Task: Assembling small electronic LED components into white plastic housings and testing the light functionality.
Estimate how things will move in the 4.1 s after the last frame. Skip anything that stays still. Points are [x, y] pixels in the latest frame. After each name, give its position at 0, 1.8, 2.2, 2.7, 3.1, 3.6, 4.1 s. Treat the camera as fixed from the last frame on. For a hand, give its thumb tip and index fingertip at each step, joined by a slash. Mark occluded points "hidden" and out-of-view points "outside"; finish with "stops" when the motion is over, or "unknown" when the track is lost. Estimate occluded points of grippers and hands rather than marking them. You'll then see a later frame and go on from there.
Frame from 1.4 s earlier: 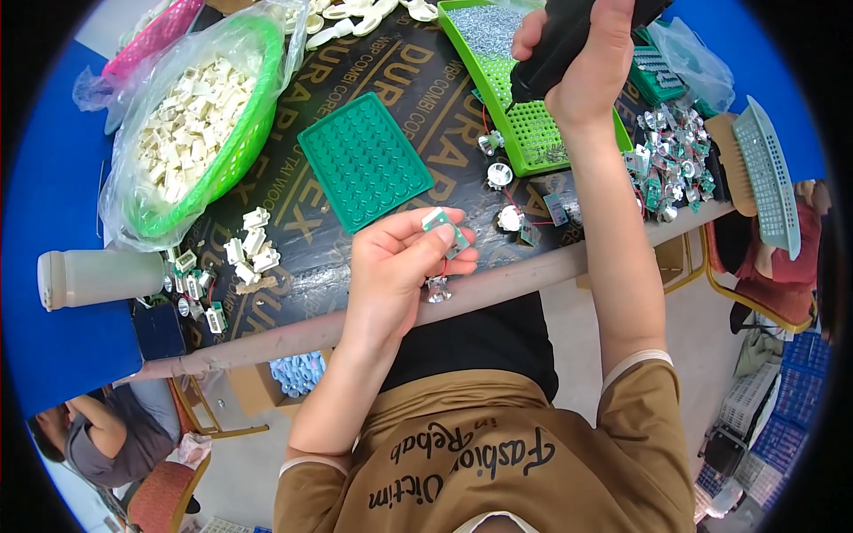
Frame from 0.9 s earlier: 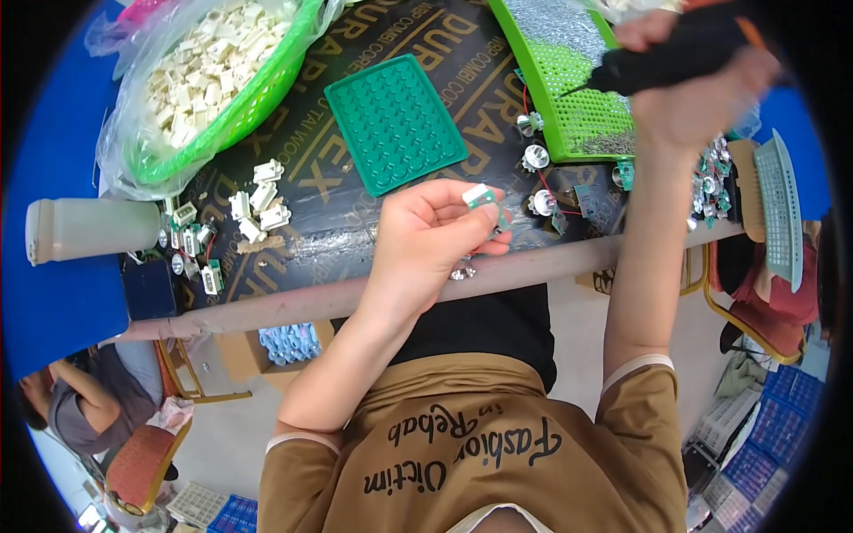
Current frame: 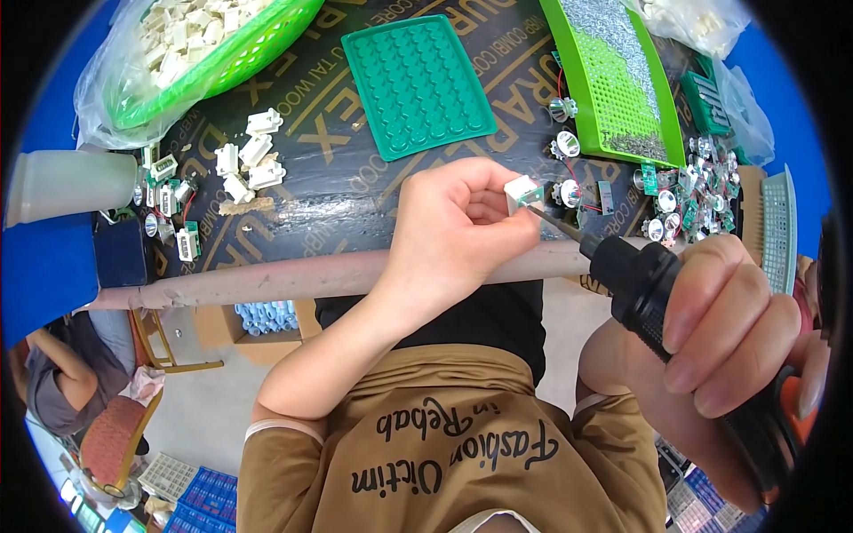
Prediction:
black and orange electric screwdriver: [693, 340] [717, 51] [705, 46] [743, 97] [720, 320] [704, 300] [703, 301]
LED circuit board in white housing: [524, 195] [509, 180] [502, 169] [501, 163] [499, 167] stops
left hand: [526, 213]/[533, 192] [517, 180]/[524, 164] [507, 159]/[518, 147] [508, 162]/[517, 143] [504, 159]/[517, 144] [509, 163]/[521, 145] [506, 166]/[519, 145]

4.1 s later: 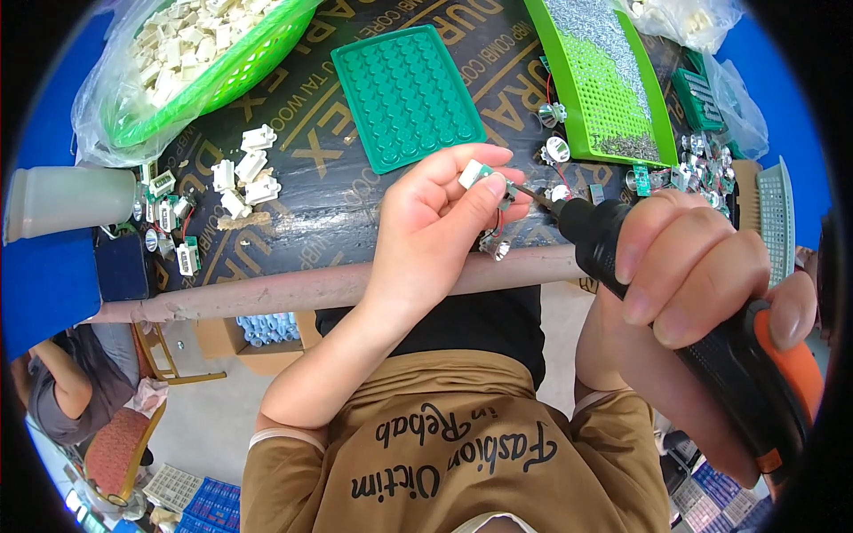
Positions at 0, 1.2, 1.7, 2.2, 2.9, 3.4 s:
black and orange electric screwdriver: [686, 306] [735, 204] [699, 141] stops
LED circuit board in white housing: [486, 183] [328, 187] hidden hidden hidden hidden
white plastic housing: [235, 204] [235, 204] [235, 204] [235, 204] [223, 192] [446, 211]
green circuit board with wired LED reflector: [564, 204] [564, 204] [564, 204] [574, 214] [593, 218] [545, 279]
left hand: [496, 176]/[509, 153] [348, 197]/[337, 120] [134, 186]/[128, 167] [212, 213]/[200, 193] [233, 210]/[207, 158] [443, 236]/[442, 165]
right hand: [686, 522]/[784, 376] [797, 256]/[775, 162] [733, 270]/[751, 274] [582, 230]/[599, 207] [614, 224]/[623, 203] [592, 278]/[593, 242]

